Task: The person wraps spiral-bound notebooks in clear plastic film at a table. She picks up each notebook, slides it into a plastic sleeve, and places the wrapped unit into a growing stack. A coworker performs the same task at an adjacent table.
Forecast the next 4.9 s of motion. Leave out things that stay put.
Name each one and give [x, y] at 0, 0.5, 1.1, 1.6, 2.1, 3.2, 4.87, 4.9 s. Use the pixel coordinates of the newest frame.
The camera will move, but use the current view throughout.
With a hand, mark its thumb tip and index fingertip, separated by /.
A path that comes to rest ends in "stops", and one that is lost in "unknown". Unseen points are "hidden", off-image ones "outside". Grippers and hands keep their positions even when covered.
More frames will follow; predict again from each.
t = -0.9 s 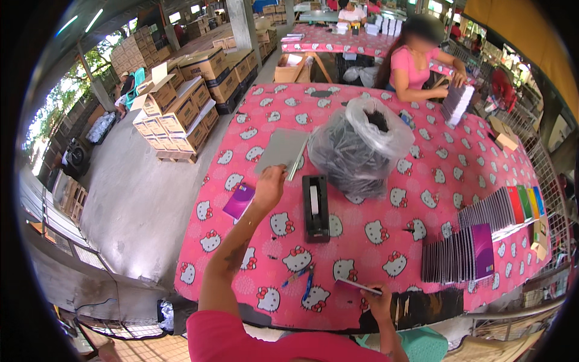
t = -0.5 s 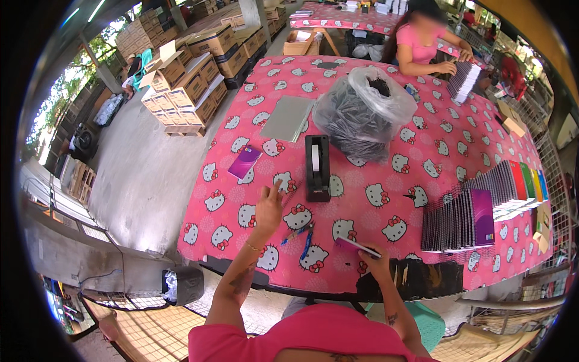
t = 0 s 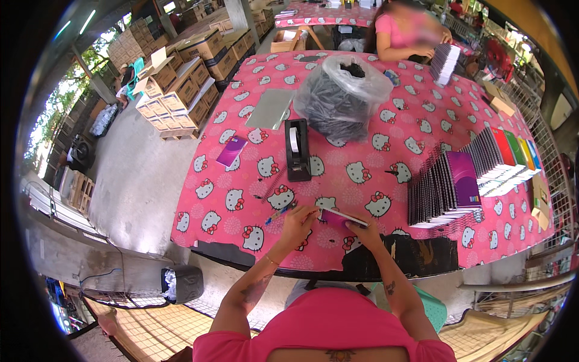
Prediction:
small purple notebook: [342, 221] [345, 225] [353, 223] [355, 228] [365, 230] [379, 224] [446, 232] [449, 233]
clear plastic sleeve: [312, 213] [320, 215] hidden hidden hidden hidden [444, 200] [458, 198]
left hand: [317, 215]/[316, 209] [325, 219]/[326, 208] [335, 218]/[334, 203] [343, 219]/[343, 198] [354, 234]/[351, 197] [379, 234]/[382, 212] [437, 234]/[437, 219] [451, 227]/[450, 211]
right hand: [347, 224]/[345, 214] [352, 229]/[350, 219] [357, 225]/[355, 215] [362, 229]/[358, 217] [362, 231]/[363, 210] [369, 224]/[397, 185] [440, 239]/[451, 217] [446, 239]/[461, 211]

